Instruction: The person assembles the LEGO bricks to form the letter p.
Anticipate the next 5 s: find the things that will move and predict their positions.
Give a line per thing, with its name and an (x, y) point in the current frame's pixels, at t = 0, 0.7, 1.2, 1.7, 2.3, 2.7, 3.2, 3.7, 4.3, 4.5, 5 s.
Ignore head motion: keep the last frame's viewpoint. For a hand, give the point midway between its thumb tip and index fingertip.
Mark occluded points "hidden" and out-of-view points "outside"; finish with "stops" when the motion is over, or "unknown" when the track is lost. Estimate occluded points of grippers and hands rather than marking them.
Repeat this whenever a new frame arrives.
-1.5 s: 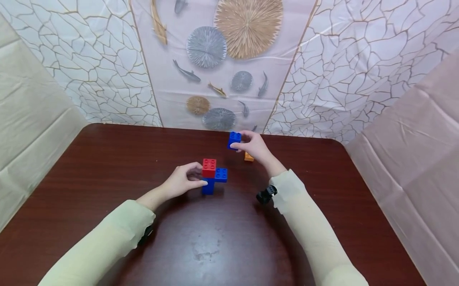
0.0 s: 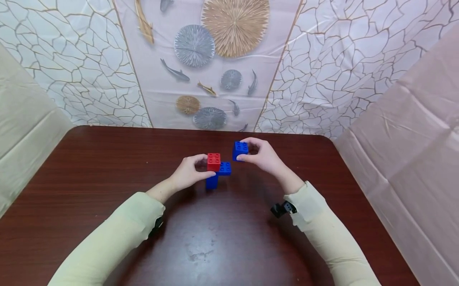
small blue square brick: (240, 150) (232, 157) (231, 159) (232, 160) stops
long orange brick: (239, 148) (239, 148) (239, 148) (239, 148) (239, 148) (239, 148) (239, 148) (239, 148) (243, 149) (246, 149) (251, 148)
right hand: (242, 150) (234, 159) (233, 161) (234, 162) (234, 160) (235, 163) (248, 153) (245, 150) (252, 150) (255, 148) (260, 147)

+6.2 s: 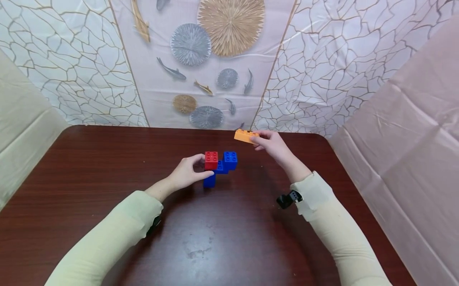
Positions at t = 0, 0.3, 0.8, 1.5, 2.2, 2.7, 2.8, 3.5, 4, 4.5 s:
long orange brick: (245, 137) (242, 136) (232, 137) (219, 146) (217, 151) stops
right hand: (255, 135) (251, 135) (241, 138) (228, 145) (226, 150) (226, 151) (225, 150) (216, 151) (224, 152) (227, 153)

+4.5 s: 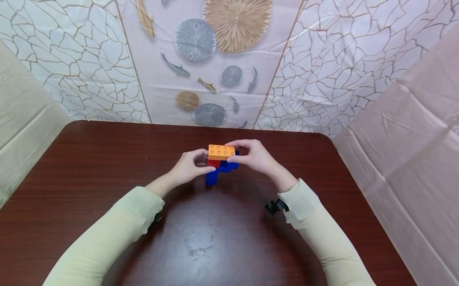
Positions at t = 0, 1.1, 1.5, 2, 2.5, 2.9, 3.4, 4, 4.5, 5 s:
small blue square brick: (234, 165) (234, 165) (234, 165) (234, 165) (234, 165) (234, 165) (244, 153) (245, 150) (240, 156) (237, 160)
long orange brick: (222, 152) (221, 151) (221, 153) (221, 152) (221, 153) (223, 153) (228, 139) (229, 138) (226, 144) (224, 150)
blue and red brick assembly: (214, 171) (213, 172) (213, 172) (214, 171) (214, 172) (215, 172) (222, 166) (225, 163) (222, 167) (221, 172)
left hand: (220, 162) (220, 163) (220, 163) (220, 163) (220, 164) (216, 174) (224, 172) (225, 177) (222, 181) (221, 184)
right hand: (231, 152) (217, 150) (228, 150) (233, 152) (234, 153) (235, 152) (242, 138) (243, 139) (240, 146) (238, 151)

